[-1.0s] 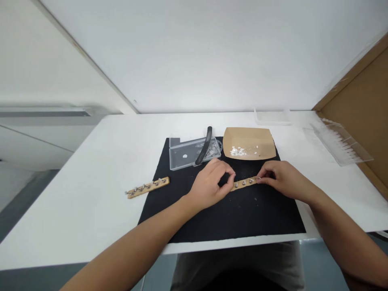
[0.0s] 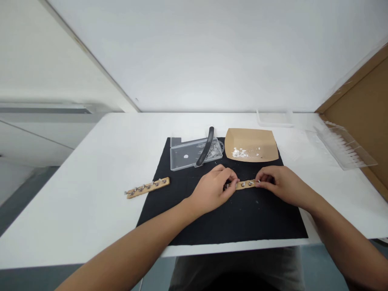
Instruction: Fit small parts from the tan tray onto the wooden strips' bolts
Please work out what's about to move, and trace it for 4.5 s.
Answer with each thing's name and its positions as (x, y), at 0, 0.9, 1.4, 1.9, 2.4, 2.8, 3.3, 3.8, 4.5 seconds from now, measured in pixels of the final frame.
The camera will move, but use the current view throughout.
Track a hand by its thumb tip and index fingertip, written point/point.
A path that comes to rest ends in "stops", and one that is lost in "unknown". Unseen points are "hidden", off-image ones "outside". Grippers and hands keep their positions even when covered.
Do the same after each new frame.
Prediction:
black curved nail file: (207, 146) (207, 146) (207, 146) (207, 146) (207, 146) (208, 145) (209, 146) (208, 141) (206, 132)
left hand: (235, 181)/(236, 182) (240, 179)/(242, 179) (246, 183)/(246, 187) (234, 173)/(246, 171) (196, 156)/(191, 148) (207, 150)/(200, 149) (206, 153)/(204, 153) (202, 148)/(202, 147) (202, 144)/(207, 133)
right hand: (256, 183)/(256, 184) (250, 187)/(246, 177) (250, 183)/(247, 183) (262, 173)/(258, 173) (272, 138)/(269, 138) (244, 129)/(242, 131) (217, 150)/(215, 151) (213, 153)/(214, 153) (212, 148)/(215, 149)

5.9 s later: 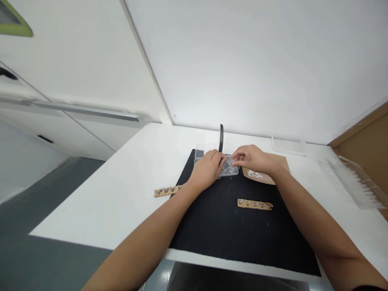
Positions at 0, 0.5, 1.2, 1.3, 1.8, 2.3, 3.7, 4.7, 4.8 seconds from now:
black curved nail file: (221, 146) (219, 151) (228, 153) (230, 153) (264, 159) (262, 168) (259, 167) stops
small clear nail tip: (230, 161) (229, 156) (233, 160) (238, 161) (286, 161) (274, 163) (261, 165) (272, 161) (277, 160)
left hand: (224, 159)/(223, 160) (224, 156)/(224, 159) (232, 161)/(233, 164) (232, 162)/(236, 164) (260, 167)/(261, 160) (258, 173)/(256, 173) (258, 170)/(252, 183) (253, 171)/(250, 174) (252, 171)/(247, 173)
right hand: (230, 166)/(230, 161) (230, 158)/(230, 158) (235, 161)/(235, 163) (241, 160)/(242, 162) (288, 161)/(286, 165) (276, 163)/(276, 166) (264, 160)/(267, 167) (274, 160)/(274, 166) (279, 160)/(278, 166)

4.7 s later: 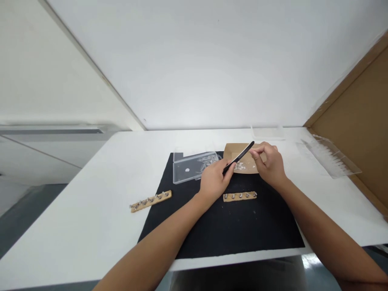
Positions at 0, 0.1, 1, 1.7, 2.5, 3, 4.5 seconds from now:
black curved nail file: (238, 158) (241, 157) (242, 154) (232, 148) (240, 155) stops
small clear nail tip: (250, 151) (255, 150) (256, 150) (242, 165) (242, 159) (244, 153) (241, 158)
left hand: (234, 164)/(232, 168) (234, 165)/(230, 168) (233, 165)/(233, 161) (232, 162)/(235, 155) (235, 164)/(238, 165) stops
right hand: (251, 150)/(253, 155) (255, 149)/(257, 155) (256, 149)/(257, 155) (245, 165)/(247, 166) (244, 157)/(246, 162) (245, 154)/(247, 160) (242, 155)/(245, 160)

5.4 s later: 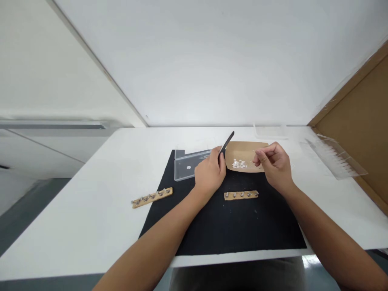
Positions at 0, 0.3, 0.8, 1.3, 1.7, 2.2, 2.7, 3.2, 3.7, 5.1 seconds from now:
black curved nail file: (224, 147) (211, 147) (210, 142) stops
small clear nail tip: (255, 154) (246, 164) (249, 166) (244, 165) (243, 168) (239, 170) (239, 172) (238, 173) (240, 167) hidden
left hand: (221, 155)/(221, 150) (211, 153)/(210, 151) (242, 170)/(245, 162) (242, 170)/(244, 167) (242, 170)/(242, 170) (235, 171)/(241, 171) (231, 169)/(235, 167) (226, 158)/(230, 157) (228, 159)/(227, 160) (241, 180)/(239, 167)
right hand: (257, 151)/(262, 155) (248, 163)/(254, 167) (251, 165)/(258, 167) (247, 165)/(252, 168) (245, 167)/(250, 170) (241, 171)/(247, 174) (240, 171)/(246, 174) (240, 173)/(245, 175) (243, 166)/(250, 170) (236, 180)/(241, 173)

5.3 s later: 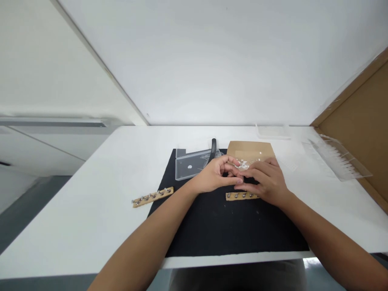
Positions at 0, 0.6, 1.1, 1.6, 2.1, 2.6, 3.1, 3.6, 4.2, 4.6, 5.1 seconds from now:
left hand: (241, 181)/(238, 167) (212, 154)/(225, 158) (215, 159)/(226, 160) (220, 161)/(228, 163) (220, 163)/(229, 163) (221, 164)/(229, 164) (213, 161)/(225, 161) (203, 148)/(213, 152) (217, 159)/(216, 159) (218, 162)/(217, 160) (215, 159)/(216, 160)
right hand: (238, 183)/(242, 175) (223, 205)/(234, 189) (222, 204)/(232, 189) (222, 204)/(232, 189) (222, 203)/(232, 188) (222, 204)/(232, 189) (227, 190)/(229, 192) (227, 193)/(233, 195) (227, 193)/(233, 195) (228, 193)/(225, 187) (242, 177)/(236, 176)

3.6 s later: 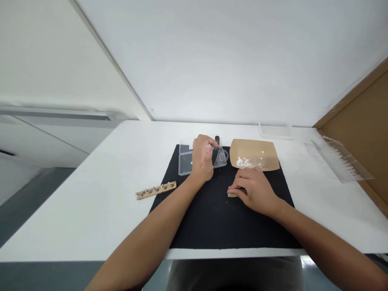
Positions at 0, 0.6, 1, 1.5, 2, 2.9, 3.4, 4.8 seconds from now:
black curved nail file: (217, 141) (217, 141) (216, 149) (217, 149) (228, 141) (246, 148) (251, 150) (253, 161)
tan paper tray: (254, 154) (254, 154) (254, 154) (254, 154) (254, 154) (254, 154) (254, 154) (248, 163)
left hand: (208, 144)/(217, 149) (220, 156)/(218, 156) (220, 160)/(220, 157) (218, 157)/(219, 157) (233, 151)/(228, 149) (245, 159)/(240, 157) (247, 166)/(248, 159) (241, 178)/(236, 178)
right hand: (229, 189)/(235, 192) (228, 190)/(234, 192) (230, 189)/(228, 183) (244, 174)/(238, 173) (247, 168)/(243, 167) (248, 164)/(249, 166) (252, 161)/(256, 161) (263, 151)/(264, 154)

